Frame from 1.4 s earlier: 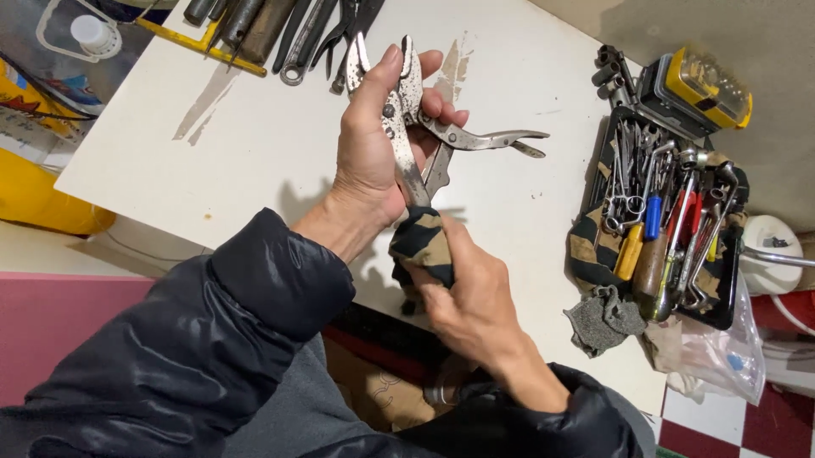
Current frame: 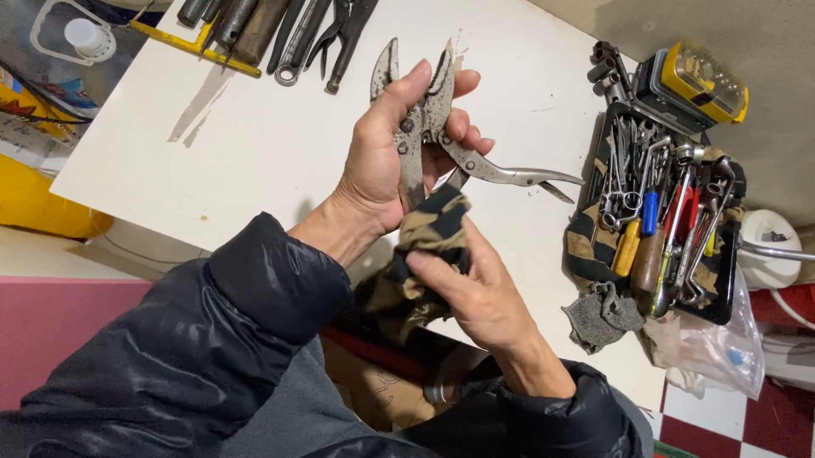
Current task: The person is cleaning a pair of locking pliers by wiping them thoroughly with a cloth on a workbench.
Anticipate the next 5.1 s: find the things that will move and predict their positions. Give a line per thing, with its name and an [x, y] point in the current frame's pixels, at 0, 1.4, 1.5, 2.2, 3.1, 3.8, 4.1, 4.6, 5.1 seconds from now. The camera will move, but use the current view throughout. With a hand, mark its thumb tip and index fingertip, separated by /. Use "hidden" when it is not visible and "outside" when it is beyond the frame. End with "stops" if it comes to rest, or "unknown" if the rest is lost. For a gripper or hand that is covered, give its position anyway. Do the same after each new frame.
silver locking pliers: [425, 146] [447, 146] [449, 146] [434, 141] [473, 185] [468, 174] [467, 176] [468, 175] [478, 169]
camouflage cloth: [423, 254] [445, 250] [446, 250] [673, 222] [512, 227] [503, 247] [500, 265] [488, 252] [490, 278]
left hand: [423, 67]/[475, 83] [476, 119]/[488, 134] [481, 126]/[482, 142] [463, 90]/[464, 147] [486, 130]/[473, 179] [475, 120]/[473, 165] [472, 121]/[470, 166] [473, 130]/[463, 173] [480, 131]/[470, 172]
right hand: [414, 258]/[422, 194] [432, 246]/[427, 231] [434, 244]/[432, 233] [754, 227]/[763, 186] [546, 194]/[516, 196] [509, 245]/[507, 218] [506, 259]/[503, 226] [470, 266]/[484, 240] [472, 277]/[476, 244]

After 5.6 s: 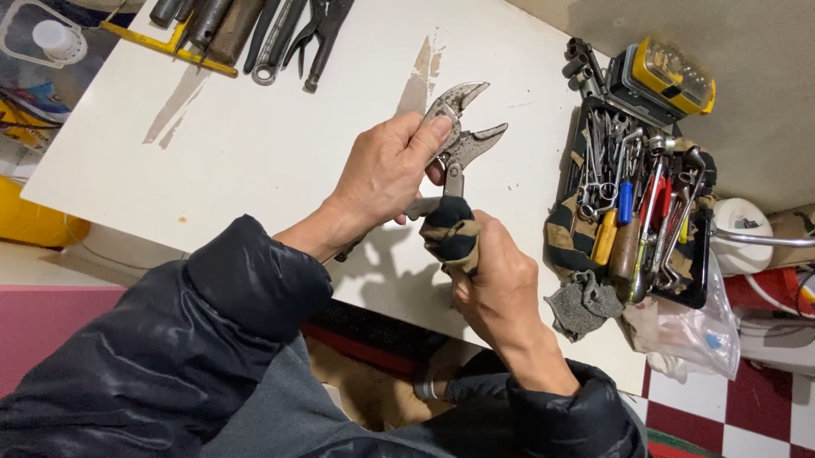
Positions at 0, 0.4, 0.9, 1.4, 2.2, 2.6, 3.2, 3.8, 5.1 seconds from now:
silver locking pliers: [439, 165] [448, 161] [422, 141] [408, 139] [414, 141] [432, 151] [427, 152] [425, 150] [436, 165]
camouflage cloth: [451, 237] [474, 266] [520, 231] [484, 249] [487, 213] [449, 201] [441, 228] [439, 231] [469, 214]
left hand: [443, 120]/[437, 162] [455, 120]/[447, 164] [414, 87]/[424, 128] [384, 77]/[398, 119] [418, 90]/[413, 117] [443, 118]/[431, 143] [443, 106]/[437, 133] [436, 111]/[429, 127] [458, 126]/[445, 144]
right hand: [457, 253]/[466, 226] [456, 256]/[461, 234] [558, 193]/[532, 193] [482, 277]/[488, 229] [489, 217]/[501, 200] [453, 223]/[448, 190] [435, 221]/[438, 199] [440, 227]/[437, 209] [475, 203]/[472, 186]

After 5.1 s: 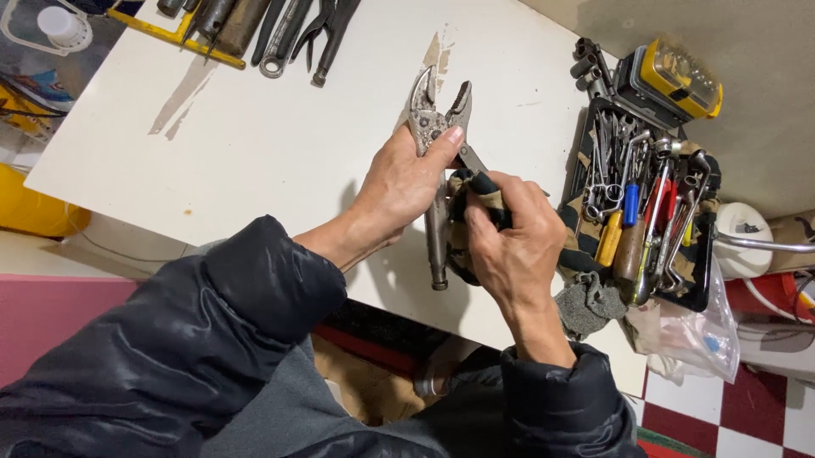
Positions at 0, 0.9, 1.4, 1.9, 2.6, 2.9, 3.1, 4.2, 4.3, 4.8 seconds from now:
silver locking pliers: [442, 159] [437, 152] [441, 156] [440, 156] [424, 143] [422, 140] [425, 139] [425, 178] [419, 184] [429, 149]
camouflage cloth: [474, 210] [453, 233] [458, 222] [464, 219] [482, 228] [498, 231] [503, 231] [423, 253] [436, 247] [542, 239]
left hand: [467, 120]/[452, 139] [461, 107]/[454, 127] [454, 111]/[442, 127] [456, 116]/[442, 138] [426, 100]/[426, 120] [422, 94]/[423, 120] [413, 100]/[408, 122] [451, 126]/[438, 130] [442, 120]/[438, 131] [421, 80]/[454, 89]
right hand: [480, 198]/[478, 182] [448, 220]/[447, 204] [463, 215]/[459, 197] [467, 208]/[463, 191] [489, 201]/[491, 193] [535, 187]/[528, 189] [577, 182]/[525, 170] [419, 281]/[427, 241] [405, 286]/[401, 254] [594, 200]/[595, 188]

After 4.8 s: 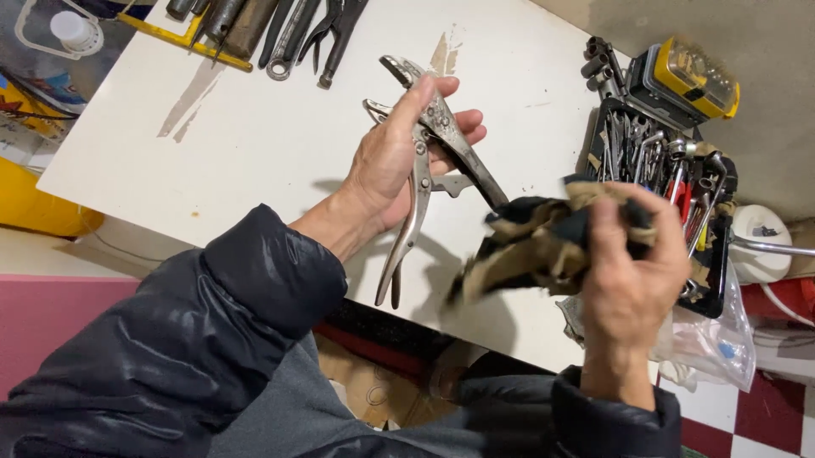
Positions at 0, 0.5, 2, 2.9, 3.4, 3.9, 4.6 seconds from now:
silver locking pliers: [433, 150] [426, 140] [426, 151] [425, 142] [429, 143] [425, 146] [440, 168]
camouflage cloth: [548, 242] [488, 249] [454, 205] [441, 193] [454, 188] [530, 227] [503, 233]
left hand: [425, 80]/[459, 89] [415, 58]/[449, 80] [420, 74]/[445, 90] [426, 82]/[446, 100] [426, 81]/[447, 97] [416, 74]/[445, 91] [460, 105]/[486, 123]
right hand: [602, 202]/[603, 190] [476, 280]/[491, 227] [454, 227]/[453, 176] [445, 208]/[444, 185] [461, 206]/[456, 191] [551, 194]/[551, 183] [486, 243]/[488, 218]

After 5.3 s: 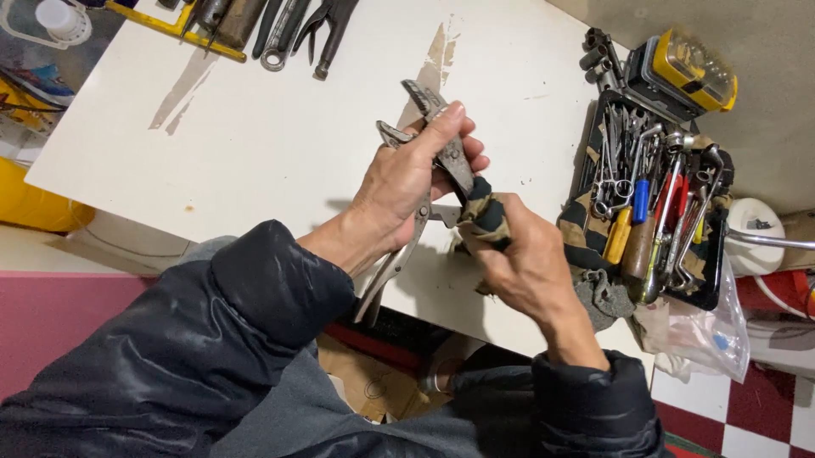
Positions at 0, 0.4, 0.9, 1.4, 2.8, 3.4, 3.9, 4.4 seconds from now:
silver locking pliers: [442, 172] [458, 182] [446, 173] [450, 170] [444, 160] [426, 140] [432, 150] [428, 150]
camouflage cloth: [484, 223] [506, 274] [486, 230] [504, 250] [505, 255] [517, 225] [491, 267] [501, 233]
left hand: [458, 110]/[477, 132] [489, 121]/[512, 149] [466, 112]/[485, 133] [473, 99]/[497, 125] [460, 93]/[485, 116] [427, 56]/[450, 84] [439, 70]/[465, 97] [429, 69]/[452, 96]
right hand: [479, 240]/[480, 218] [496, 266]/[489, 256] [482, 243]/[482, 235] [482, 259]/[486, 233] [488, 260]/[489, 245] [507, 228]/[511, 212] [517, 223]/[507, 209] [505, 235]/[502, 232]

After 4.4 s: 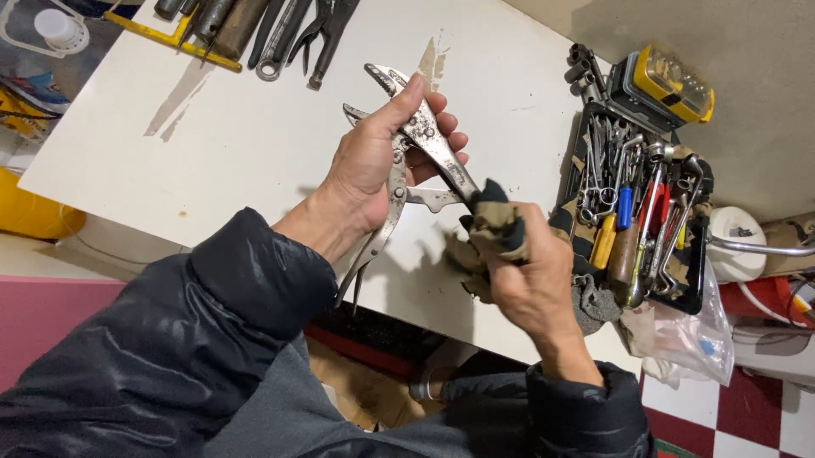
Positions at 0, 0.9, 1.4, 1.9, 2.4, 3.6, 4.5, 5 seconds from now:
silver locking pliers: [420, 155] [408, 142] [420, 151] [428, 161] [432, 174] [448, 186] [469, 159] [431, 109]
camouflage cloth: [492, 237] [503, 239] [487, 228] [493, 283] [474, 257] [480, 274] [479, 261] [549, 223]
left hand: [421, 79]/[444, 105] [401, 58]/[427, 83] [426, 77]/[446, 101] [444, 95]/[466, 118] [463, 113]/[475, 139] [484, 130]/[496, 157] [481, 171]/[460, 195] [440, 86]/[457, 123]
right hand: [496, 238]/[493, 236] [507, 229]/[509, 232] [484, 235]/[488, 212] [497, 241]/[470, 229] [457, 251]/[459, 222] [454, 258]/[456, 243] [465, 228]/[477, 229] [615, 194]/[603, 182]

